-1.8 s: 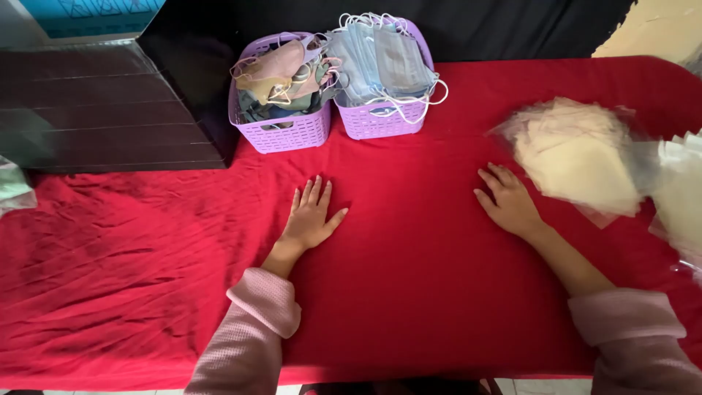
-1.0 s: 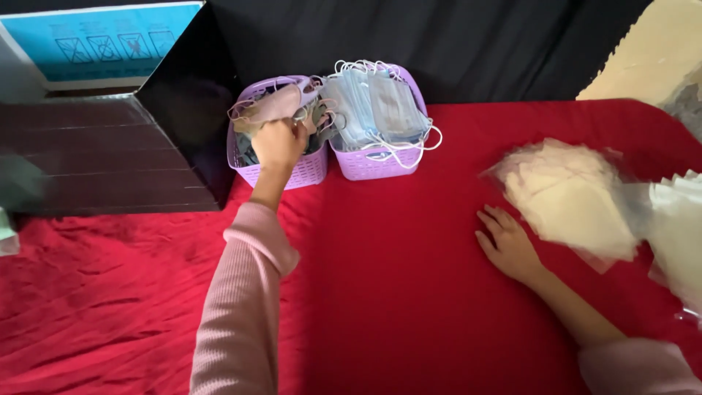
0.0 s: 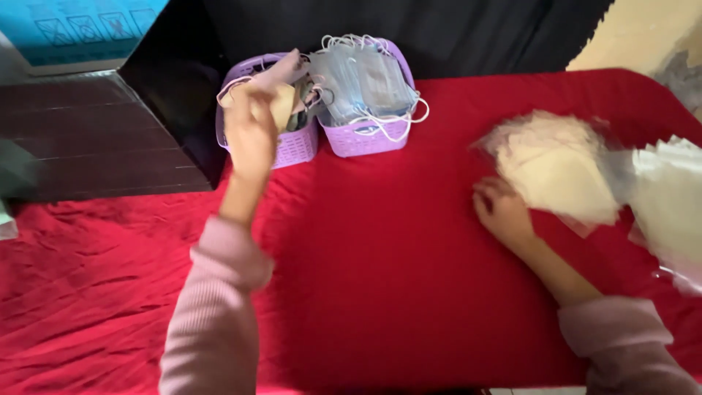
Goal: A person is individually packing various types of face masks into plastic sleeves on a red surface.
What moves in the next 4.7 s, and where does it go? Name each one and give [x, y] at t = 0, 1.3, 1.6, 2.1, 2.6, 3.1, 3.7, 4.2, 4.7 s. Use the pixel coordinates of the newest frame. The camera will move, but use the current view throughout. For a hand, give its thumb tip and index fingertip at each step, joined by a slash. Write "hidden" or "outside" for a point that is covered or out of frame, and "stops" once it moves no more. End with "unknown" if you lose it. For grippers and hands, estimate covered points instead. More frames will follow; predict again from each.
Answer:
pink face mask: [276, 74] [330, 211] [330, 211] [330, 211] [330, 211] [330, 211] [335, 207] [349, 202] [417, 167]
clear plastic sleeve: hidden [463, 171] [398, 203] [397, 246] [403, 236] [382, 255] stops
left hand: [255, 95]/[252, 87] [378, 236]/[378, 226] [386, 222]/[382, 215] [372, 239]/[371, 240] [374, 247]/[374, 246] [370, 247]/[368, 240] [366, 251]/[365, 243] [365, 254]/[363, 246] [365, 247]/[364, 240]
right hand: [474, 196]/[474, 186] [457, 208]/[456, 208] [412, 259]/[411, 257] [439, 222]/[439, 185] [438, 210]/[436, 207] [408, 213]/[398, 202] [367, 221]/[375, 217] [369, 200]/[362, 185] [443, 166]/[449, 159]

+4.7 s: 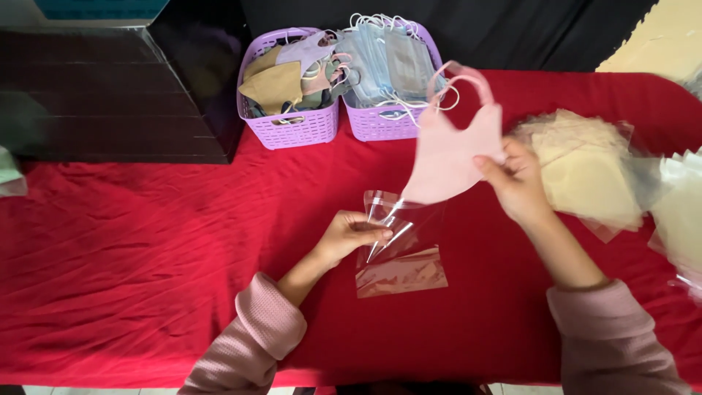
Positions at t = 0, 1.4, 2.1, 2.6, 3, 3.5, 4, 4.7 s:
pink face mask: [453, 156] [406, 219] [413, 216] [402, 221] [408, 223] [403, 228] [402, 237] [403, 237]
left hand: [388, 235]/[387, 227] [385, 232]/[381, 236] [386, 229]/[384, 231] [383, 216]/[385, 212] [387, 221]/[389, 213] [383, 217]/[384, 208] stops
right hand: [478, 157]/[484, 150] [430, 215]/[427, 187] [432, 197]/[438, 194] [425, 201]/[427, 194] [429, 201]/[427, 195] [423, 208]/[419, 195] [417, 219]/[429, 213] [411, 213]/[411, 203]

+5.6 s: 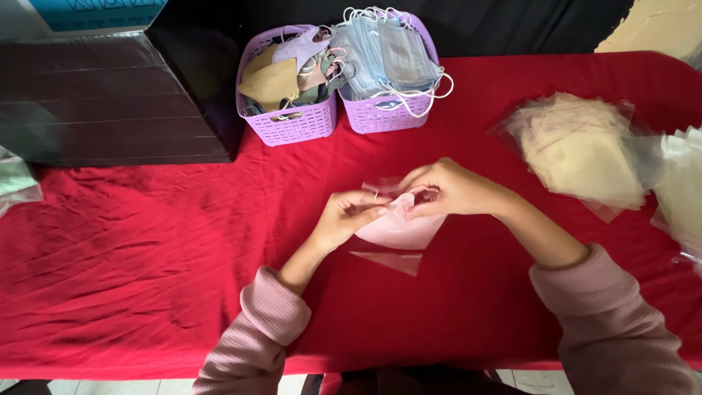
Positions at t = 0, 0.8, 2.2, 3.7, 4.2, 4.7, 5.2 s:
pink face mask: [401, 225] [399, 216] [396, 206] [414, 218] [410, 223] [406, 209] [408, 214]
clear plastic sleeve: [397, 227] [399, 219] [399, 205] [413, 211] [410, 216] [409, 199] [408, 210]
left hand: [386, 211]/[388, 198] [374, 198]/[369, 169] [372, 196]/[374, 191] [385, 216]/[381, 207] [388, 213]/[383, 207] [379, 206]/[382, 197] [392, 216]/[390, 206]
right hand: [405, 220]/[409, 209] [415, 203]/[414, 195] [417, 191]/[418, 184] [429, 198]/[426, 195] [417, 213]/[419, 199] [421, 210]/[427, 201] [420, 217]/[413, 212]

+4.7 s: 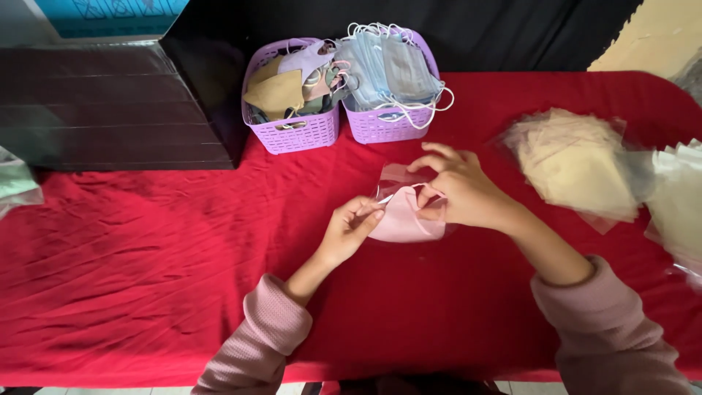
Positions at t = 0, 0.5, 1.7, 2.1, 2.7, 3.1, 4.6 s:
pink face mask: [406, 218] [408, 222] [398, 238] [394, 248] [401, 235] [392, 223] [402, 215]
clear plastic sleeve: [409, 208] [408, 219] [401, 228] [398, 235] [406, 225] [392, 212] [396, 199]
left hand: [379, 214]/[382, 206] [392, 224]/[391, 214] [390, 223]/[389, 213] [394, 225]/[393, 211] [386, 215]/[384, 206] [373, 204]/[368, 206] [379, 210]/[377, 196]
right hand: [421, 220]/[426, 210] [419, 226]/[413, 221] [415, 232]/[423, 224] [411, 241]/[419, 231] [429, 206]/[420, 184] [422, 198]/[420, 177] [425, 189]/[421, 173]

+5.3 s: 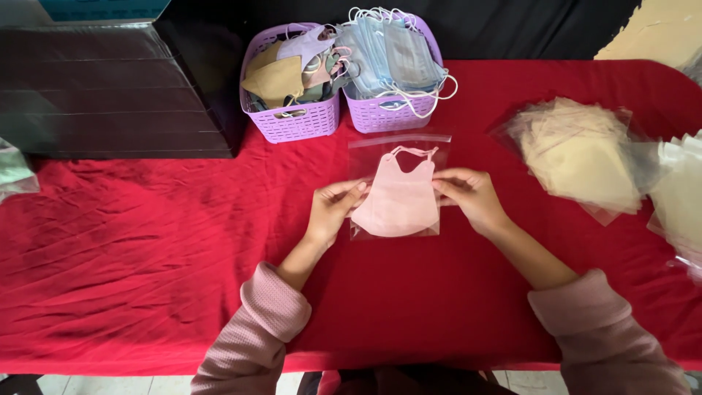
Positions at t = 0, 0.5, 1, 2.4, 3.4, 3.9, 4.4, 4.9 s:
pink face mask: [400, 200] [401, 201] [482, 144] [472, 99] stops
tan face mask: [275, 80] [275, 80] [275, 80] [273, 75] [375, 169] [379, 195] [377, 186] [377, 186]
clear plastic sleeve: [398, 188] [400, 187] [482, 133] [472, 93] stops
clear plastic sleeve: hidden hidden hidden hidden hidden [554, 151] [441, 203] [404, 238]
left hand: [367, 184]/[366, 179] [365, 188]/[366, 183] [354, 197]/[341, 177] [326, 87]/[307, 95] [365, 201]/[363, 205] [399, 236]/[394, 226] [404, 213]/[403, 207] [387, 207]/[389, 201]
right hand: [431, 183]/[431, 174] [434, 191]/[434, 179] [513, 149]/[517, 142] [490, 186]/[488, 173] [555, 174]/[561, 177] [537, 164]/[538, 169] [413, 233]/[406, 218] [435, 201]/[428, 181]

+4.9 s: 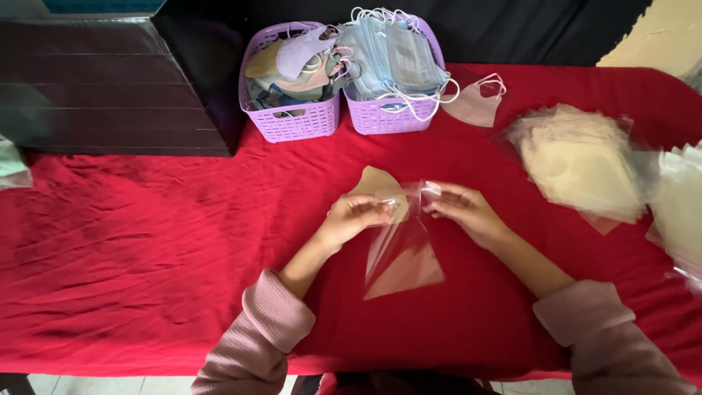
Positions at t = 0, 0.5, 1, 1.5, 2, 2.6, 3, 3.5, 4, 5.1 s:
tan face mask: [376, 191] [376, 191] [376, 191] [376, 191] [376, 191] [376, 191] [376, 191] [376, 191] [376, 191] [430, 191]
clear plastic sleeve: [403, 241] [401, 240] [396, 242] [391, 235] [417, 196] [397, 209] [394, 204] [382, 193] [350, 170] [343, 168]
left hand: [386, 210]/[388, 204] [380, 203]/[381, 199] [393, 219]/[389, 211] [395, 218]/[383, 206] [388, 212]/[375, 213] [398, 235]/[391, 223] [380, 195]/[367, 227] [379, 193]/[388, 178] [338, 173]/[342, 164] [334, 173]/[340, 163]
right hand: [434, 205]/[428, 185] [433, 212]/[429, 181] [429, 219]/[429, 191] [443, 204]/[434, 198] [434, 218]/[437, 221] [417, 219]/[411, 201] [419, 211]/[417, 200] [399, 221]/[397, 198] [427, 187]/[421, 173] [450, 175]/[457, 160]

